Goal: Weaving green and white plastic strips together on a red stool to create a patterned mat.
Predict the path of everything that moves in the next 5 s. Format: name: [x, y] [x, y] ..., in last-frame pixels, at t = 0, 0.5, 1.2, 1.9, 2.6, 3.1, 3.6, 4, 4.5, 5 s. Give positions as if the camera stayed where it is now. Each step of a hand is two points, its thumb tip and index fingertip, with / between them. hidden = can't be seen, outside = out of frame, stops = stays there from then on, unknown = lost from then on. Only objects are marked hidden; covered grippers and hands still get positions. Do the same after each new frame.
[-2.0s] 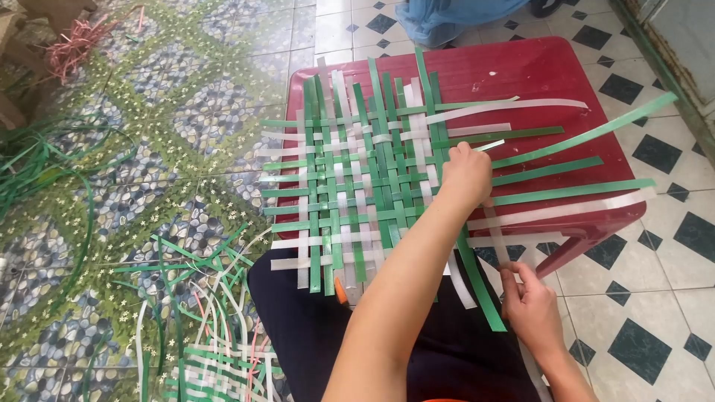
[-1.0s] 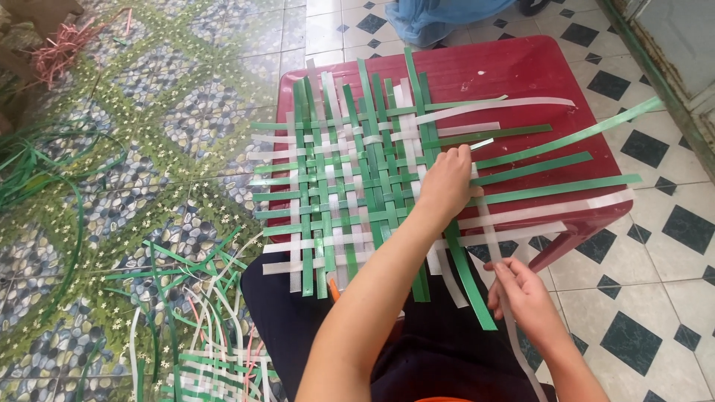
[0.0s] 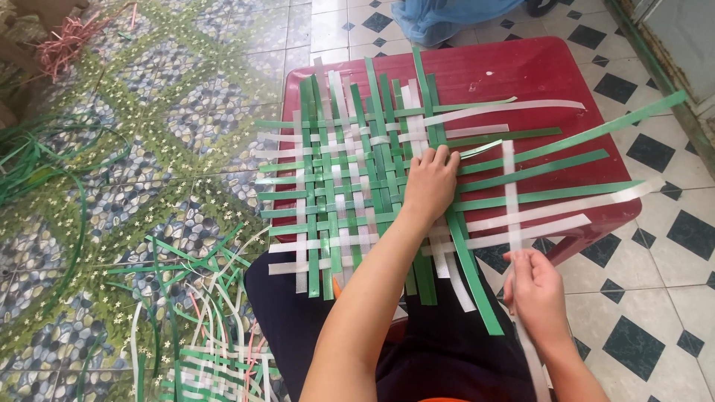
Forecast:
translucent white plastic strip: [515, 232] [496, 222] [501, 223] [500, 221] [500, 217] [498, 213] [493, 209] [494, 205] [496, 206] [496, 198]
left hand: [448, 170]/[453, 156] [458, 171]/[462, 156] [450, 135]/[462, 136] [465, 127]/[461, 125] [460, 132]/[460, 127] [465, 128]/[466, 124] [462, 129]/[465, 127] [464, 134]/[465, 126] [469, 135]/[467, 125] [462, 121]/[472, 122]
right hand: [518, 253]/[503, 263] [503, 245]/[493, 268] [514, 262]/[500, 283] [512, 258]/[497, 277] [510, 255]/[495, 275] [508, 253]/[493, 273] [496, 239]/[482, 257] [499, 234]/[488, 259] [502, 255]/[492, 271] [505, 242]/[493, 259]

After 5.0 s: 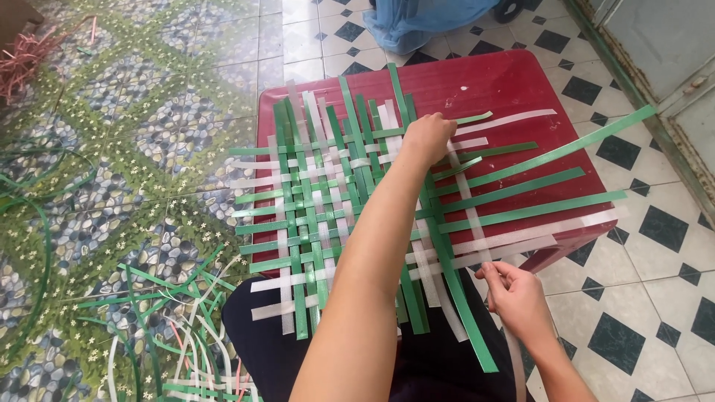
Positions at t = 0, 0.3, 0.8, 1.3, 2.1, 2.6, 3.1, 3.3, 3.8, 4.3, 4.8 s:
translucent white plastic strip: [474, 220] [476, 219] [478, 219] [476, 221] [475, 219] [475, 218] [475, 217] [471, 212] [472, 212] [464, 198] [459, 198]
left hand: [436, 139]/[447, 139] [439, 140]/[447, 140] [460, 163]/[448, 137] [446, 145]/[450, 135] [459, 166]/[448, 131] [455, 159]/[447, 124] [456, 154]/[433, 108] [455, 151]/[433, 116] [447, 145]/[433, 116] [446, 145]/[432, 118] [457, 155]/[433, 116]
right hand: [486, 265]/[475, 282] [492, 272]/[482, 282] [492, 275]/[484, 287] [489, 274]/[481, 288] [490, 276]/[482, 291] [485, 263]/[474, 282] [495, 274]/[482, 292] [489, 269]/[474, 284] [491, 271]/[476, 291] [483, 266]/[472, 283] [478, 286]/[466, 306]

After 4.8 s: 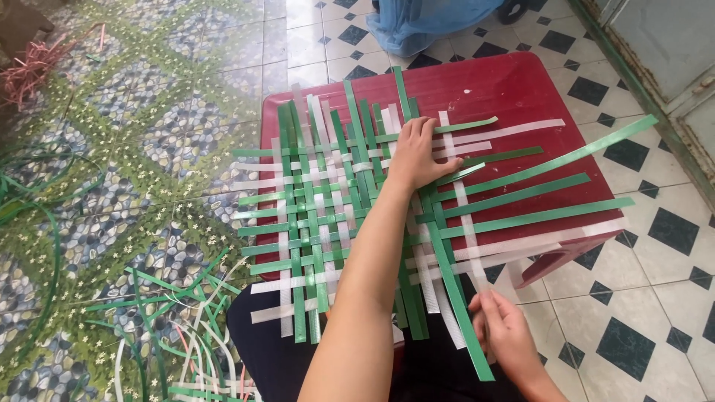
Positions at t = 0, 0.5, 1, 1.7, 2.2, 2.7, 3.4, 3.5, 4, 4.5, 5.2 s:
translucent white plastic strip: [463, 204] [452, 198] [449, 198] [451, 197] [451, 197] [451, 198] [447, 198] stops
left hand: [461, 160]/[437, 122] [448, 151]/[432, 119] [444, 155]/[436, 122] [462, 157]/[442, 126] [449, 159]/[440, 125] [450, 158]/[439, 125] [444, 159]/[441, 135] [444, 159]/[442, 135] [440, 160]/[444, 137] [433, 155]/[431, 130] [416, 221]/[385, 192]
right hand: [483, 294]/[471, 314] [475, 279]/[467, 303] [474, 279]/[475, 307] [475, 278]/[478, 306] [469, 270]/[487, 295] [471, 270]/[486, 297] [468, 268]/[478, 300] [465, 270]/[475, 300] [458, 272]/[480, 296] [457, 278]/[479, 300] [446, 286]/[440, 289]

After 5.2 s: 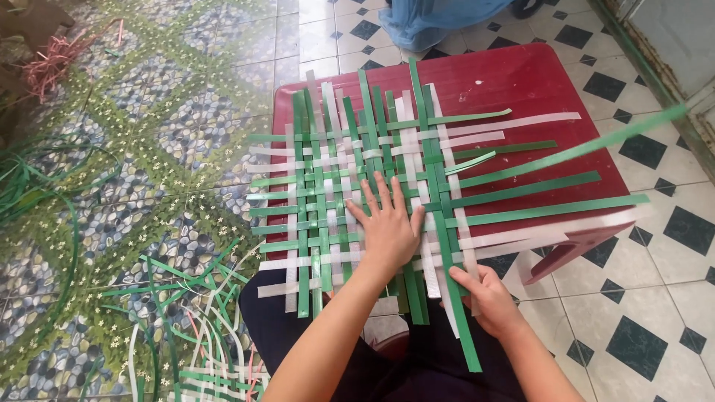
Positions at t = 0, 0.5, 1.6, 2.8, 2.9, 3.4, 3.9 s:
left hand: [423, 206]/[393, 177] [429, 216]/[403, 188] [428, 217]/[405, 205] stops
right hand: [452, 270]/[446, 274] [458, 279]/[444, 266] stops

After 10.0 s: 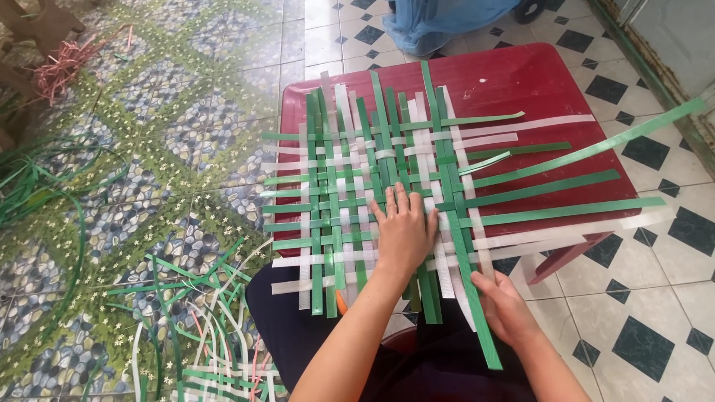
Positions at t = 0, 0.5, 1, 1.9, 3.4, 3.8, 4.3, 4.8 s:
left hand: [436, 211]/[415, 199] [436, 212]/[415, 199] [437, 211]/[414, 199] [391, 211]/[408, 210] [403, 192]/[408, 199] stops

